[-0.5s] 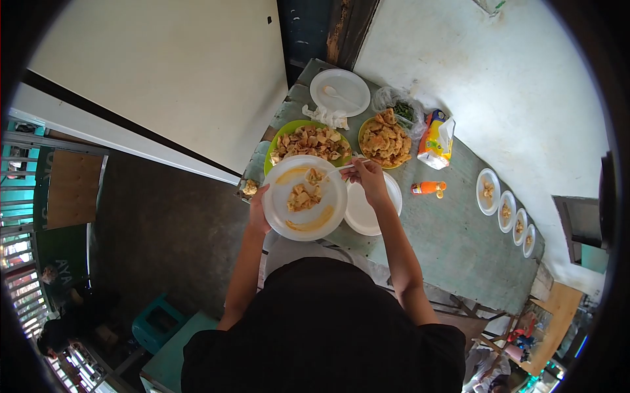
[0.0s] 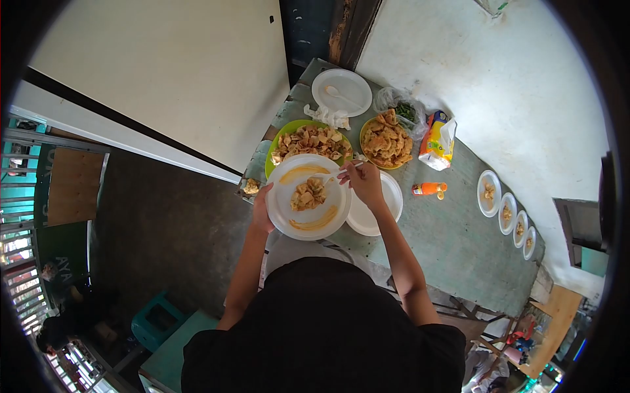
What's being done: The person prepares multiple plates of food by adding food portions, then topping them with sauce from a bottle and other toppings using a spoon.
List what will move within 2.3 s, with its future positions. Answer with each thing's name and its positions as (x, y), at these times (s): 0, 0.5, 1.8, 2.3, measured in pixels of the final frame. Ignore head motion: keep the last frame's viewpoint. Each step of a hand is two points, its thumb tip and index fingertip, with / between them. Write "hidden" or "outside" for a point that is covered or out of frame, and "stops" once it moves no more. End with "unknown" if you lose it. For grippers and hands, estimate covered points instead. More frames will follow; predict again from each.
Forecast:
right hand: (347, 164)/(342, 171) (342, 177)/(338, 173) (338, 199)/(336, 191) (346, 201)/(347, 192)

